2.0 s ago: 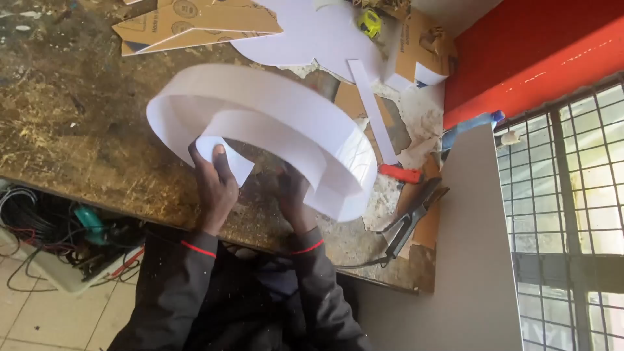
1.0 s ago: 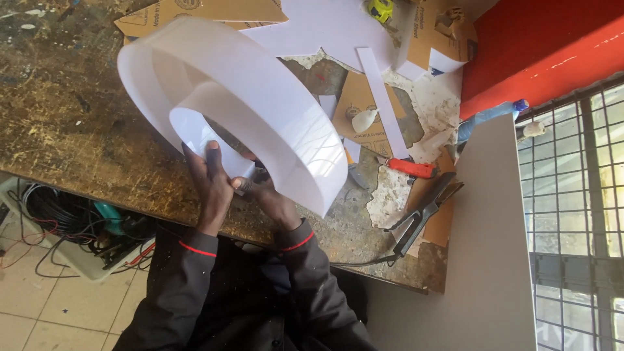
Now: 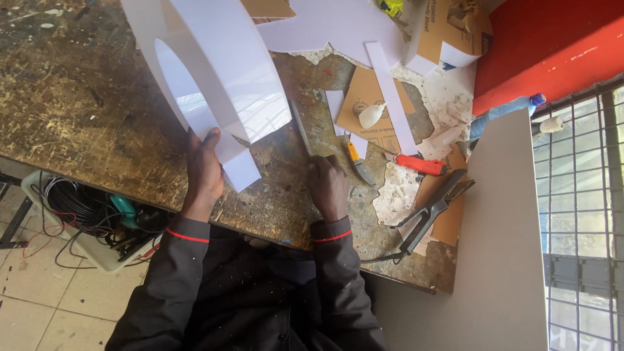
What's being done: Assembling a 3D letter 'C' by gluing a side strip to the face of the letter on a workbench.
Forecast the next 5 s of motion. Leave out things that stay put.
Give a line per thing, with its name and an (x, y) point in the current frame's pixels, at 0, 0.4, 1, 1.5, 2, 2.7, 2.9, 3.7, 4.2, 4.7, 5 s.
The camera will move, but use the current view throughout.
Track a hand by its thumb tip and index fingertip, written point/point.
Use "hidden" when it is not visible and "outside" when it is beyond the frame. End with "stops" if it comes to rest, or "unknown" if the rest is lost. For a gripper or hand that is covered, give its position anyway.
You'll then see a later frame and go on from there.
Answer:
white acrylic 3D letter C: (205, 59) (210, 40) (169, 20) outside outside outside (218, 1) outside (220, 30) (214, 29) (234, 59)
flat metal hand file: (303, 137) (267, 151) (200, 149) (213, 134) (211, 132) (221, 143) (234, 115) (233, 152) (245, 118) (287, 127) (293, 139)
left hand: (219, 130)/(207, 114) (216, 123)/(204, 110) (209, 125)/(204, 113) (219, 120)/(208, 104) (217, 109)/(215, 93) (217, 102)/(224, 100) (223, 110)/(217, 93) (228, 110)/(219, 87) (227, 113)/(219, 95) (234, 119)/(224, 104) (240, 126)/(234, 112)
right hand: (312, 166)/(310, 161) (278, 186)/(277, 162) (218, 199)/(210, 172) (225, 187)/(220, 158) (219, 185)/(215, 150) (226, 195)/(228, 164) (239, 171)/(239, 139) (236, 203)/(237, 178) (245, 170)/(248, 145) (287, 158)/(291, 132) (290, 180)/(286, 162)

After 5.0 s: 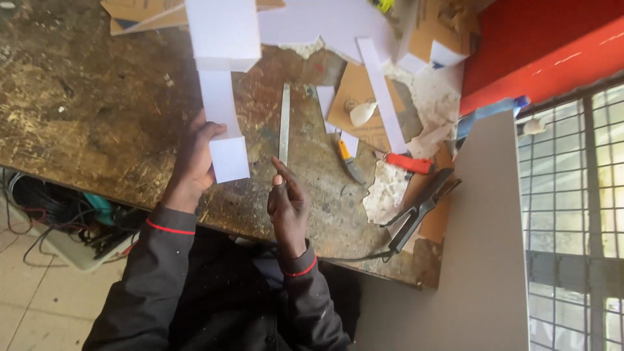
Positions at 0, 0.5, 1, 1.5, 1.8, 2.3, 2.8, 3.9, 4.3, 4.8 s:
white acrylic 3D letter C: (220, 49) (238, 113) (234, 130) (233, 131) (234, 130) (254, 133) (283, 136) (318, 96) (318, 80) (311, 87)
flat metal hand file: (284, 137) (276, 129) (267, 125) (263, 126) (265, 133) (272, 172) (261, 185) (308, 158) hidden hidden
left hand: (227, 121)/(220, 105) (239, 139)/(240, 123) (233, 139)/(240, 127) (233, 141)/(239, 128) (233, 142)/(241, 127) (237, 132)/(240, 121) (241, 134)/(233, 107) (248, 144)/(231, 118) (249, 141)/(236, 112) (240, 132)/(238, 104)
right hand: (280, 179)/(276, 160) (250, 182)/(262, 157) (251, 182)/(259, 162) (249, 184)/(258, 163) (251, 187)/(258, 165) (264, 227)/(276, 196) (254, 242)/(261, 214) (289, 199)/(301, 171) (291, 177)/(281, 156) (282, 157)/(271, 132)

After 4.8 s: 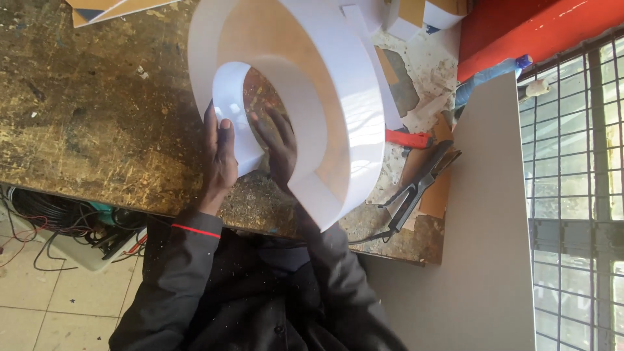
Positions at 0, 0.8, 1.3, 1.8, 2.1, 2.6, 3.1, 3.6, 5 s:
white acrylic 3D letter C: (293, 63) (286, 56) (282, 75) (273, 65) (293, 68) (291, 125) (223, 107) (210, 85) (148, 33)
left hand: (221, 120)/(217, 90) (232, 106)/(235, 77) (235, 136)/(247, 118) (225, 150)/(233, 135) (226, 146)/(235, 130) (198, 146)/(212, 149) (49, 58)/outside (211, 134)/(197, 99) (254, 168)/(253, 134)
right hand: (268, 142)/(254, 116) (247, 137)/(239, 117) (261, 139)/(255, 121) (294, 126)/(282, 103) (251, 171)/(239, 151) (237, 145)/(218, 111) (222, 132)/(231, 75) (197, 122)/(192, 92) (257, 164)/(279, 130)

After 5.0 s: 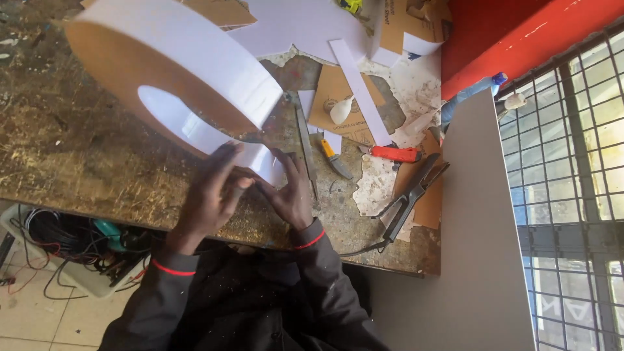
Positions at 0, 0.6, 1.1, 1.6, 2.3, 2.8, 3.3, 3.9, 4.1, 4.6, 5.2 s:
white acrylic 3D letter C: (156, 68) (168, 59) (177, 70) (159, 54) (174, 58) (168, 47) (181, 52) (187, 74) (183, 65) (193, 49) (191, 43)
flat metal hand file: (305, 144) (304, 142) (299, 141) (162, 141) (143, 121) (121, 110) (122, 80) (139, 101) (130, 117) (142, 132) (153, 136)
left hand: (247, 180)/(246, 149) (229, 153)/(241, 141) (217, 142)/(233, 132) (181, 116)/(200, 87) (197, 122)/(194, 95) (199, 121)/(192, 98) (205, 125)/(199, 97) (199, 130)/(200, 99) (199, 132)/(199, 104) (208, 142)/(209, 109) (203, 136)/(208, 115)
right hand: (252, 179)/(272, 148) (293, 182)/(305, 162) (315, 168)/(318, 155) (233, 199)/(238, 171) (232, 185)/(227, 151) (230, 203)/(222, 169) (224, 176)/(223, 141) (229, 178)/(228, 145) (226, 200)/(224, 166) (229, 219)/(226, 183) (228, 216)/(230, 181)

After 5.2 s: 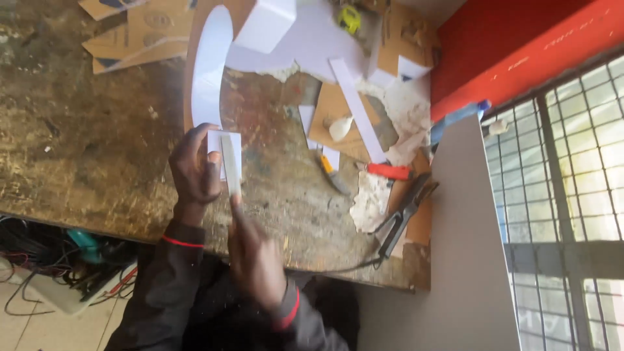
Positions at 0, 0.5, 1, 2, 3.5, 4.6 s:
white acrylic 3D letter C: (209, 59) (190, 53) (184, 37) (219, 83) (210, 86) (207, 85)
flat metal hand file: (231, 174) (218, 132) (223, 172) (244, 164) (245, 200) (237, 200)
left hand: (214, 152)/(218, 130) (186, 127)/(200, 116) (188, 132)/(203, 120) (223, 174)/(229, 140) (228, 174)/(208, 133) (218, 172)/(208, 138)
right hand: (233, 232)/(237, 196) (219, 190)/(226, 163) (228, 232)/(229, 200) (249, 221)/(249, 191) (248, 250)/(251, 215) (237, 248)/(241, 210)

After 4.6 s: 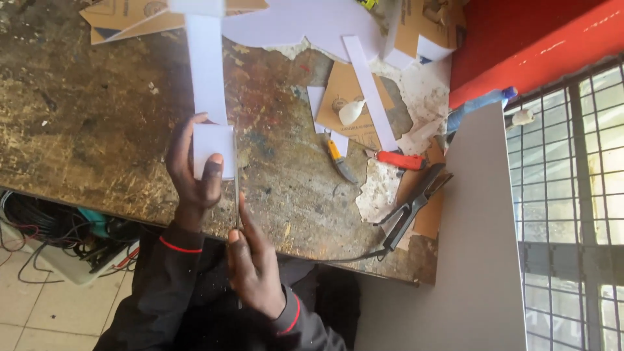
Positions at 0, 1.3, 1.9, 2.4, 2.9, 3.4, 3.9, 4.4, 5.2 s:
white acrylic 3D letter C: (206, 59) (203, 52) (201, 63) (210, 42) (206, 31) (199, 19) (186, 14) (208, 16) (201, 42)
flat metal hand file: (237, 185) (257, 159) (243, 156) (261, 150) (268, 122) (257, 145) (245, 141) (273, 116) (281, 125)
left hand: (216, 155)/(207, 118) (253, 179)/(204, 106) (262, 181)/(232, 118) (271, 165)/(249, 110) (279, 155)/(249, 109) (274, 152)/(251, 112) (271, 134)/(230, 82) (281, 143)/(253, 98) (281, 164)/(250, 112)
right hand: (235, 235)/(241, 196) (259, 203)/(261, 170) (246, 210)/(250, 178) (261, 208)/(264, 178) (264, 182)/(268, 151) (260, 206)/(261, 173) (249, 204)/(250, 169) (272, 175)/(278, 137) (280, 179)/(284, 149)

